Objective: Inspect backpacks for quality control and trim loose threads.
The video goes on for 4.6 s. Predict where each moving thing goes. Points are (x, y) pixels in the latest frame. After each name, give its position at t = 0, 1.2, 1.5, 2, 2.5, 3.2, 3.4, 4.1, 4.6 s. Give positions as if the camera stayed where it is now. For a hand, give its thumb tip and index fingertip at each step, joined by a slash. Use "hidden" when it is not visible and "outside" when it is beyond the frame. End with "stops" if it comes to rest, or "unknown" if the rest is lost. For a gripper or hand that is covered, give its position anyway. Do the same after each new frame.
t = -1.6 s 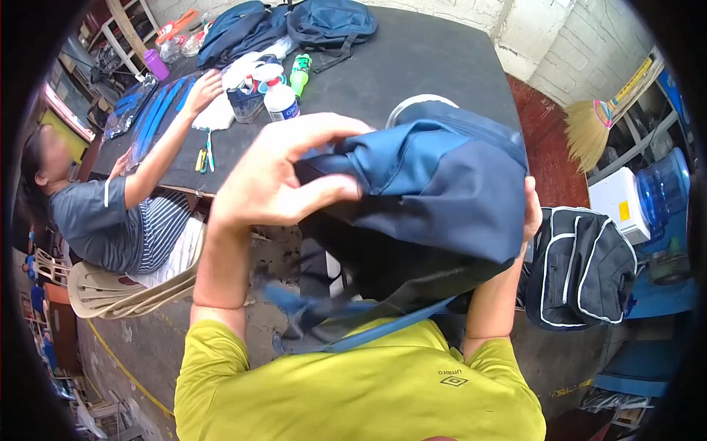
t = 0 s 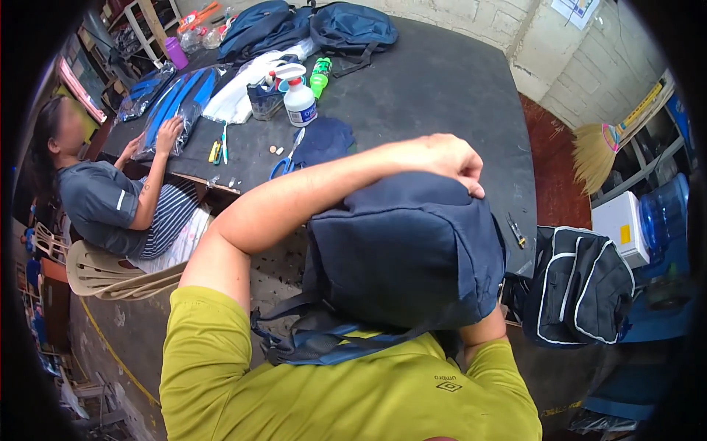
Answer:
blue backpack with front zip pocket: (403, 254) (440, 231) (437, 227) (437, 232) (440, 232) (445, 124) (419, 131) (380, 189) (380, 202)
left hand: (480, 192)/(465, 184) (468, 178)/(470, 160) (441, 168)/(443, 153) (434, 138)/(435, 132) (430, 118)/(431, 119) (318, 8)/(346, 27) (312, 19)/(344, 24) (303, 96)/(324, 107) (331, 110)/(328, 115)
right hand: (506, 196)/(504, 177) (503, 187)/(496, 168) (500, 179)/(491, 160) (500, 176)/(488, 158) (497, 174)/(484, 156) (500, 127)/(485, 109) (488, 111)/(470, 94) (428, 128)/(408, 117) (395, 140)/(375, 133)

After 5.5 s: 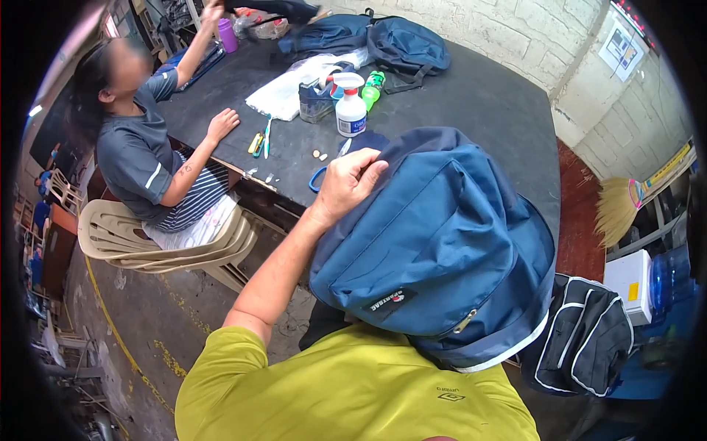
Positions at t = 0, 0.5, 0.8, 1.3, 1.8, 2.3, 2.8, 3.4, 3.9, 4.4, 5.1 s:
blue backpack with front zip pocket: (433, 243) (441, 238) (394, 206) (399, 209) (410, 217) (436, 226) (438, 226) (437, 237) (419, 246) (411, 243) (446, 223)
left hand: (379, 164)/(380, 157) (377, 176)/(378, 162) (282, 139)/(288, 133) (309, 221)/(316, 229) (419, 135)/(425, 113) (452, 120)/(441, 142) (404, 85)/(420, 105) (408, 118)/(422, 129) (363, 142)/(377, 145) (364, 156)/(355, 151) (385, 82)/(417, 107)
right hand: (453, 156)/(437, 146) (453, 158)/(437, 149) (469, 186)/(457, 177) (519, 251)/(534, 242) (506, 182)/(503, 178) (526, 147)/(523, 140) (552, 156)/(527, 158) (555, 145)/(538, 147) (523, 197)/(510, 192) (493, 196)/(485, 205) (572, 133)/(524, 129)

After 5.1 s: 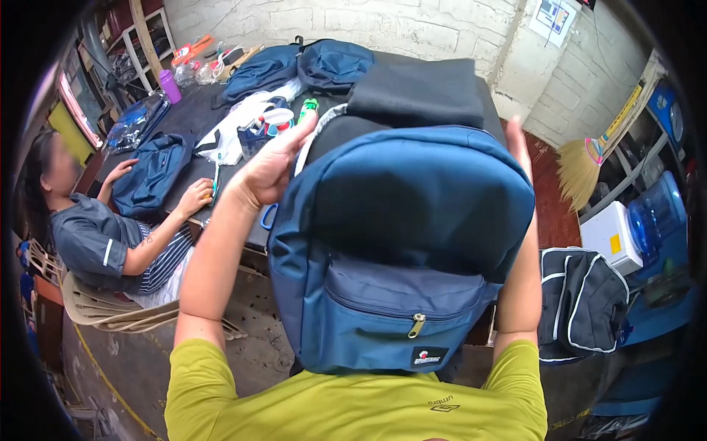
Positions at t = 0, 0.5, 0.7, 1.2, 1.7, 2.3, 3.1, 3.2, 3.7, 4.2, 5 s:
blue backpack with front zip pocket: (398, 237) (425, 177) (431, 198) (416, 178) (424, 202) (447, 163) (412, 187) stops
small black and yellow thread snips: (506, 267) (506, 267) (506, 267) (506, 267) (506, 267) (506, 267) (506, 267) (504, 260) (485, 257) (454, 256) (465, 268)
left hand: (302, 115)/(339, 132) (350, 49)/(335, 32) (347, 127)/(332, 109) (320, 118)/(307, 113) (311, 250)/(315, 165) (489, 33)/(499, 20) (408, 233)/(414, 228) (409, 238)/(415, 225) (433, 244)/(429, 243) (393, 210)/(397, 219) (411, 252)/(410, 251)
right hand: (509, 116)/(455, 127) (529, 107)/(537, 81) (500, 136)/(512, 132) (539, 141)/(551, 148) (530, 160)/(533, 157) (524, 213)/(566, 169) (503, 276)/(513, 266) (505, 272)/(512, 264) (471, 260)/(477, 265) (430, 251)/(452, 252) (434, 262)/(452, 270)

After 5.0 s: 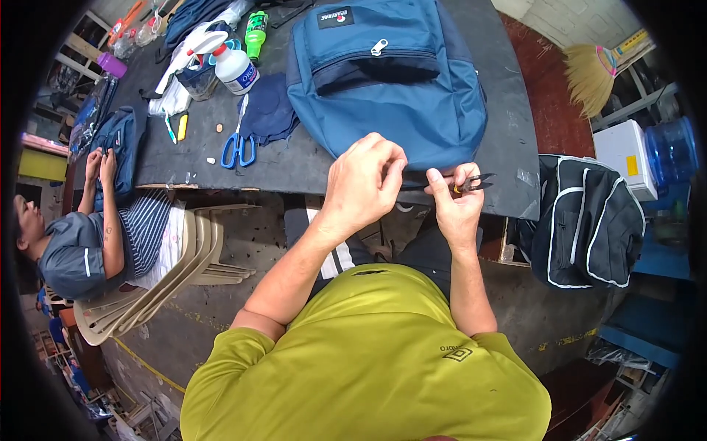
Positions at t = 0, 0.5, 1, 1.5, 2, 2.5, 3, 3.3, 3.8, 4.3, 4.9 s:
small black and yellow thread snips: (470, 185) (467, 185) (455, 178) (466, 163) (465, 161) (454, 170) (427, 186) (424, 185) (471, 154) (477, 162) (487, 168)
left hand: (396, 164)/(395, 162) (400, 174)/(396, 157) (394, 164)/(390, 161) (383, 160)/(393, 146) (393, 169)/(396, 162) (394, 174)/(392, 174) (394, 168)/(393, 169) (394, 170)/(394, 171) (424, 179)/(427, 170) (420, 176)/(428, 169) (426, 177)/(423, 160)
right hand: (428, 171)/(452, 180) (454, 181)/(463, 176) (435, 178)/(457, 183) (412, 167)/(449, 162) (414, 168)/(447, 164) (433, 173)/(451, 179) (426, 192)/(435, 181) (422, 190)/(429, 180) (448, 146)/(454, 160) (463, 155)/(460, 173) (449, 159)/(471, 172)

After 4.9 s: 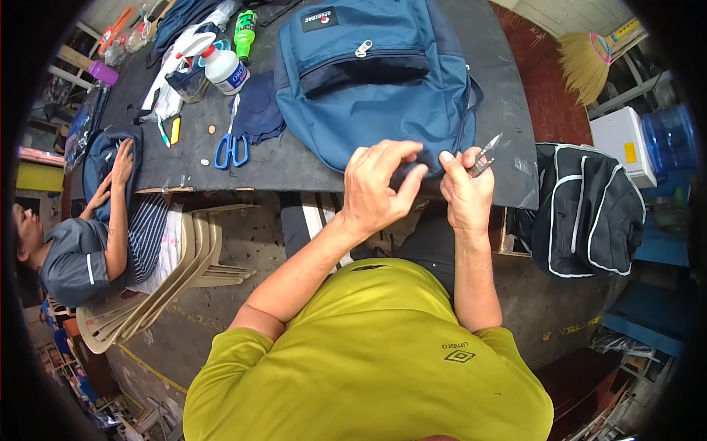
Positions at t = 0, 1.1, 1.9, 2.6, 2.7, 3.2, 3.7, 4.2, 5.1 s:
blue backpack with front zip pocket: (373, 86) (379, 82) (374, 84) (380, 102) (397, 105) (424, 96) (425, 99) (424, 101) (414, 87)
small black and yellow thread snips: (483, 158) (485, 166) (502, 167) (449, 228) (446, 208) (426, 113) (452, 132) (452, 134) (438, 92)
left hand: (421, 169)/(417, 152) (424, 169)/(420, 174) (386, 200)/(390, 149) (289, 38)/(283, 30) (302, 47)/(299, 43) (363, 154)/(354, 145) (350, 144)/(365, 123) (365, 145)/(368, 138) (375, 129)/(372, 124)
right hand: (444, 151)/(467, 163) (447, 159)/(469, 170) (479, 162)/(486, 169) (407, 232)/(441, 232) (395, 213)/(425, 212) (390, 119)/(422, 125) (404, 130)/(436, 138) (402, 137)/(434, 141) (401, 112)/(424, 99)

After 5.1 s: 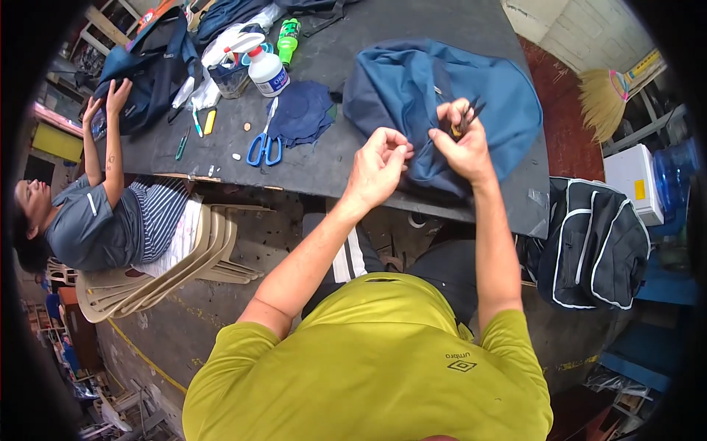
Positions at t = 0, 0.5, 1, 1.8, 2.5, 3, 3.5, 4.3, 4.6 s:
blue backpack with front zip pocket: (442, 112) (427, 104) (428, 106) (429, 107) (429, 108) (428, 108) (429, 109) (436, 109) (439, 103)
small black and yellow thread snips: (465, 119) (492, 135) (477, 175) (470, 177) (468, 194) (450, 187) (449, 187) (487, 207) (503, 206)
left hand: (404, 148)/(402, 143) (437, 162)/(431, 152) (423, 162)/(419, 162) (427, 165)/(423, 170) (429, 170)/(423, 170) (427, 168)/(422, 171) (427, 168)/(423, 172) (407, 154)/(431, 130) (435, 118)/(438, 107)
right hand: (430, 135)/(452, 124) (456, 139)/(478, 134) (453, 164)/(468, 169) (452, 169)/(464, 158) (455, 187)/(469, 176) (440, 187)/(452, 177) (439, 184)/(451, 178) (476, 201)/(485, 195) (500, 203)/(501, 195)

